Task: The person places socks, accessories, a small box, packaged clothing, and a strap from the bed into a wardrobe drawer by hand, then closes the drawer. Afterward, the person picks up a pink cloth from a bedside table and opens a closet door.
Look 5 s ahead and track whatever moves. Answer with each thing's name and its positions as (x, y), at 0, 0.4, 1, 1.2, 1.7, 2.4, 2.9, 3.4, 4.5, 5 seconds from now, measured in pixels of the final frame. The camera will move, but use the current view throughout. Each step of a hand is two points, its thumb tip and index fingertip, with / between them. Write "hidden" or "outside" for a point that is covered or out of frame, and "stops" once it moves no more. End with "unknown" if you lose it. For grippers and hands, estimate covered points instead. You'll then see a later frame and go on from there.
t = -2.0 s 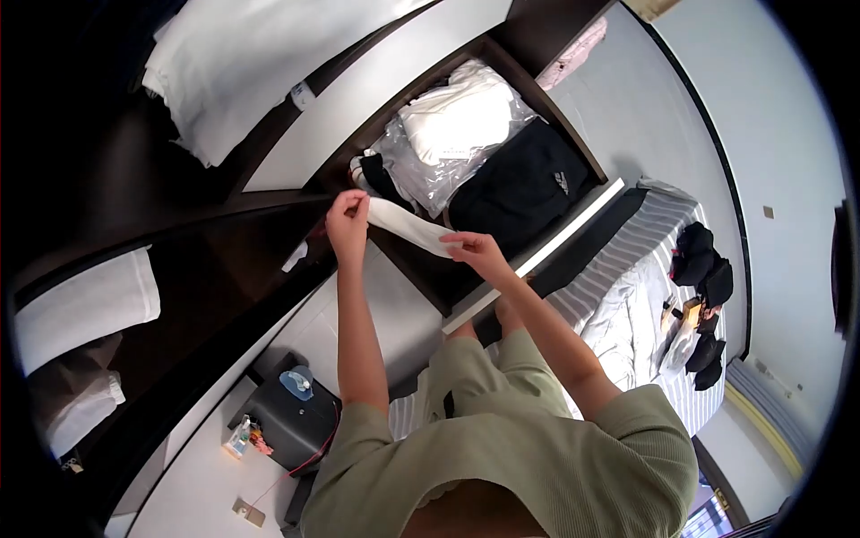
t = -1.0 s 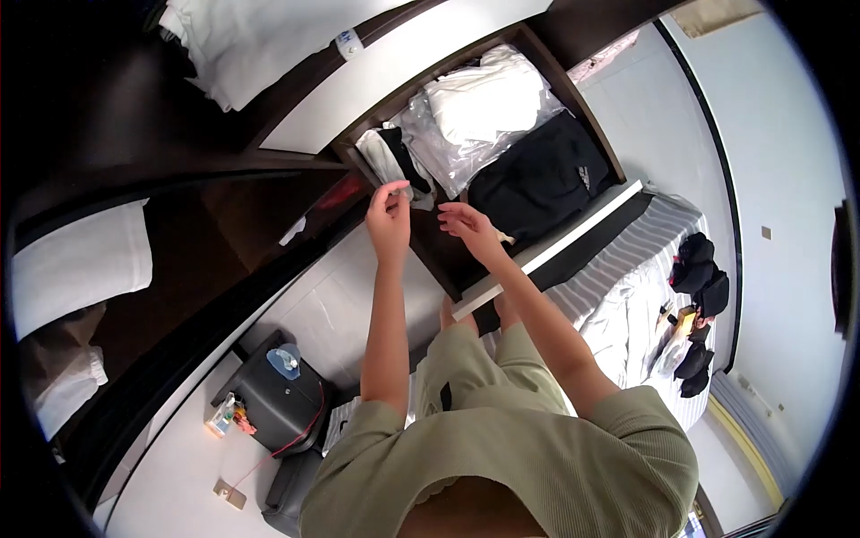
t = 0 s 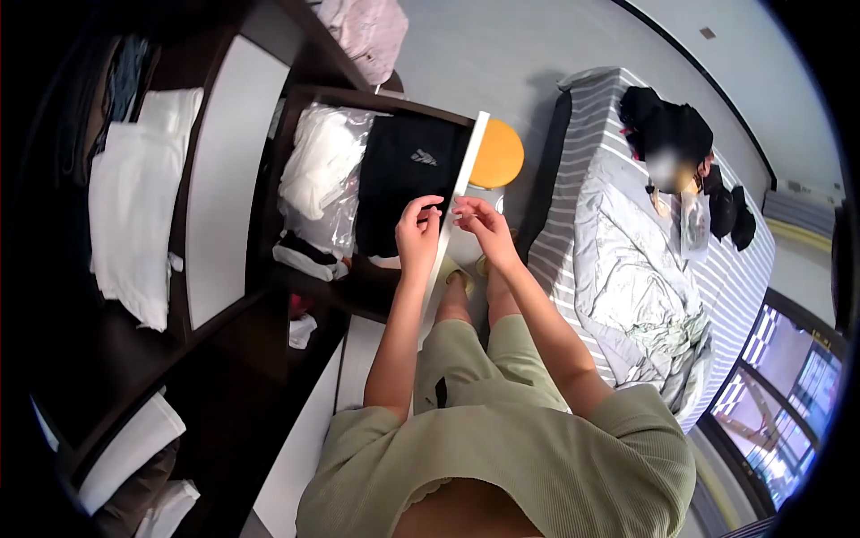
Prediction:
cream sock: (658, 203) (658, 203) (658, 203) (658, 203) (658, 203) (656, 205) (667, 214) (653, 202) (538, 175) (427, 194)
left hand: (437, 211)/(438, 200) (532, 200)/(535, 193) (638, 221)/(642, 218) (647, 221)/(650, 221) (652, 219)/(653, 217) (670, 208)/(663, 209) (686, 212)/(682, 207) (673, 186)/(668, 179) (520, 146)/(517, 144) (370, 194)/(367, 197)
right hand: (467, 217)/(458, 202) (556, 205)/(550, 190) (647, 225)/(648, 214) (658, 231)/(658, 221) (664, 228)/(665, 221) (677, 224)/(676, 217) (690, 231)/(688, 226) (681, 222)/(677, 217) (589, 176)/(579, 171) (473, 169)/(462, 168)

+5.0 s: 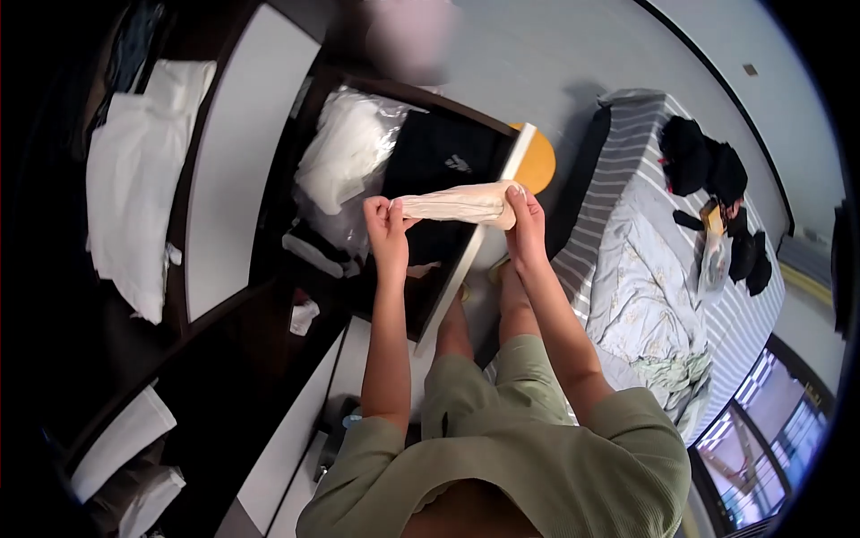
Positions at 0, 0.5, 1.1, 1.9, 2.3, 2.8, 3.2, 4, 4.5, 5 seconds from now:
cream sock: (457, 204) (366, 261) (315, 270) (314, 258) stops
left hand: (396, 200)/(392, 203) (303, 250)/(304, 253) (263, 267)/(255, 261) (318, 273)/(316, 263) (361, 244)/(359, 232) (497, 218)/(501, 203) (612, 218)/(617, 207) (668, 250)/(671, 248) (674, 232)/(672, 223) (690, 226)/(681, 219)
right hand: (515, 189)/(502, 186) (389, 247)/(383, 249) (340, 284)/(342, 274) (343, 264)/(343, 244) (395, 241)/(393, 217) (527, 207)/(525, 190) (636, 220)/(637, 204) (687, 249)/(686, 240) (684, 232)/(682, 225) (688, 233)/(688, 224)

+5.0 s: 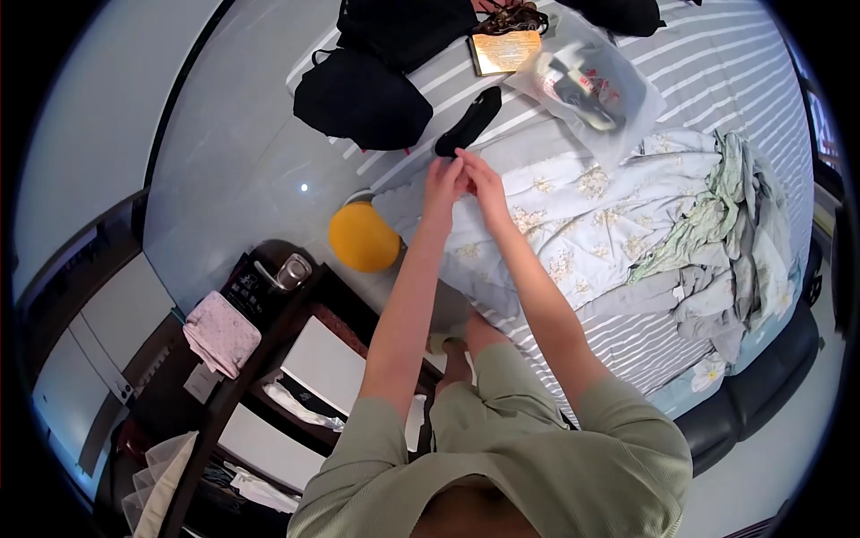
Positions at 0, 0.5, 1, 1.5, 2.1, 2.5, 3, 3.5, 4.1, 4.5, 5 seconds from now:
black sock: (469, 122) (459, 197) (403, 250) (357, 307) (319, 386) (330, 418) (355, 434) (352, 436) (350, 429) stops
left hand: (457, 162)/(451, 156) (447, 203)/(452, 197) (352, 270)/(360, 264) (306, 332)/(313, 329) (283, 417)/(290, 415) (304, 440)/(307, 437) (333, 453)/(334, 451) (330, 463)/(329, 461) (337, 460)/(332, 459) (326, 450)/(320, 448) (320, 439)/(314, 436)
right hand: (469, 168)/(458, 154) (496, 193)/(485, 183) (437, 240)/(439, 221) (375, 311)/(374, 292) (320, 399)/(312, 389) (324, 437)/(314, 433) (348, 452)/(344, 452) (351, 451)/(347, 449) (347, 447)/(346, 442) (333, 440)/(330, 435) (327, 426)/(322, 420)

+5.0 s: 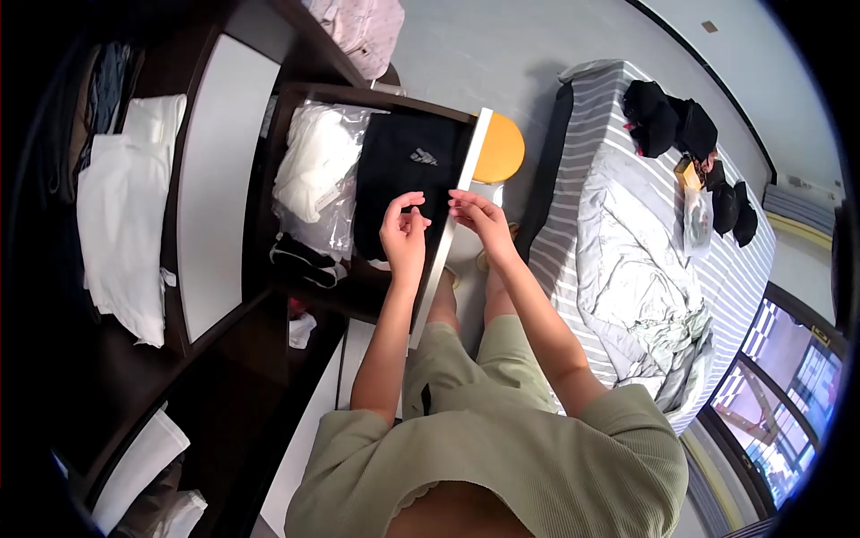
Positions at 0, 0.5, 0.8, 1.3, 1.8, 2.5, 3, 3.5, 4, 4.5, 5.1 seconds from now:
bunch of hair ties and accessories: (698, 172) (698, 172) (698, 172) (698, 172) (698, 172) (699, 175) (692, 175) (686, 174) (690, 171) (698, 174) (711, 197)
left hand: (416, 210)/(418, 196) (550, 169)/(554, 160) (637, 159)/(642, 152) (666, 188)/(669, 187) (682, 191)/(685, 189) (685, 170)/(678, 165) (689, 178)/(686, 166) (687, 166)/(681, 166) (693, 171)/(690, 171) (702, 171)/(697, 171) (713, 190)/(712, 190)
right hand: (467, 203)/(453, 193) (594, 174)/(582, 166) (665, 188)/(656, 178) (675, 217)/(671, 209) (701, 211)/(698, 204) (706, 187)/(712, 188) (695, 186)/(701, 177) (686, 185)/(687, 179) (688, 176)/(696, 179) (699, 179)/(706, 177) (724, 206)/(723, 212)

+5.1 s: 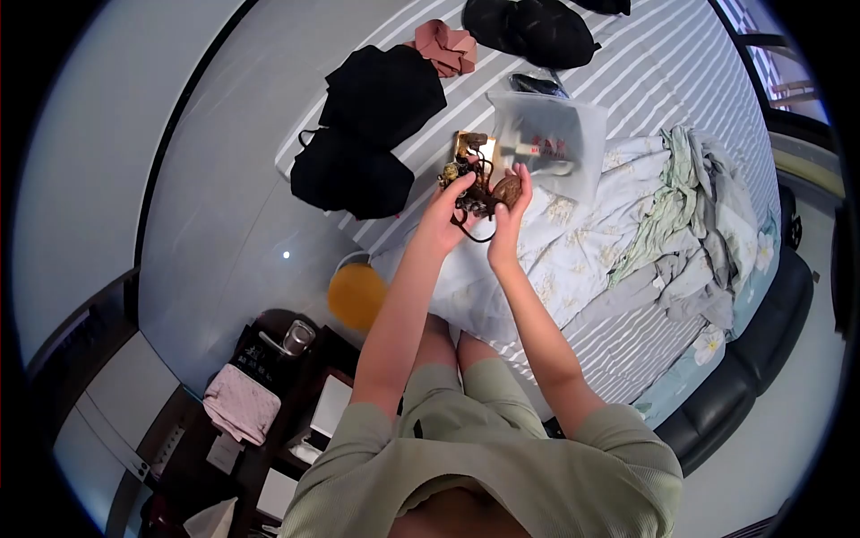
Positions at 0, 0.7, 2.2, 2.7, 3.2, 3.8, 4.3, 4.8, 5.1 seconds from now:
bunch of hair ties and accessories: (478, 188) (444, 352) (368, 498) (392, 494) (404, 471) (407, 463) (402, 473) (391, 498) (384, 514)
left hand: (469, 176)/(473, 160) (436, 359)/(441, 339) (378, 489)/(355, 488) (397, 489)/(394, 480) (401, 469)/(401, 460) (399, 462)/(402, 451) (402, 469)/(401, 462) (385, 491)/(376, 487) (367, 506)/(356, 501)
right hand: (498, 204)/(522, 167) (440, 293)/(418, 302) (364, 489)/(359, 484) (393, 491)/(388, 488) (407, 465)/(400, 458) (411, 456)/(401, 450) (413, 468)/(410, 462) (389, 488)/(386, 486) (370, 497)/(367, 495)

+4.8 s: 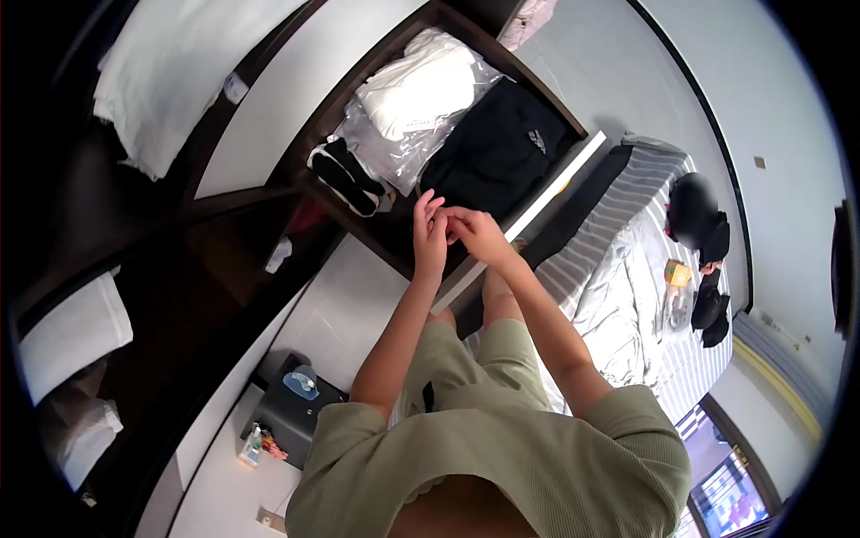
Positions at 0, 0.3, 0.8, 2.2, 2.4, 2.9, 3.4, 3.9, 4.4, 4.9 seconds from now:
small orange box: (677, 274) (677, 274) (677, 274) (677, 274) (677, 274) (677, 275) (679, 281) (685, 282) (684, 247) (645, 197)
left hand: (441, 215)/(434, 192) (498, 194)/(492, 167) (623, 225)/(621, 212) (670, 288)/(671, 278) (673, 288)/(683, 270) (673, 285)/(682, 266) (673, 292)/(686, 274) (680, 295)/(692, 270) (684, 260)/(690, 230) (646, 222)/(641, 178)
right hand: (454, 223)/(442, 215) (519, 203)/(505, 193) (626, 235)/(619, 224) (670, 305)/(673, 300) (668, 300)/(671, 296) (669, 287)/(671, 285) (678, 292)/(677, 288) (688, 295)/(686, 288) (688, 263)/(691, 254) (653, 220)/(660, 206)

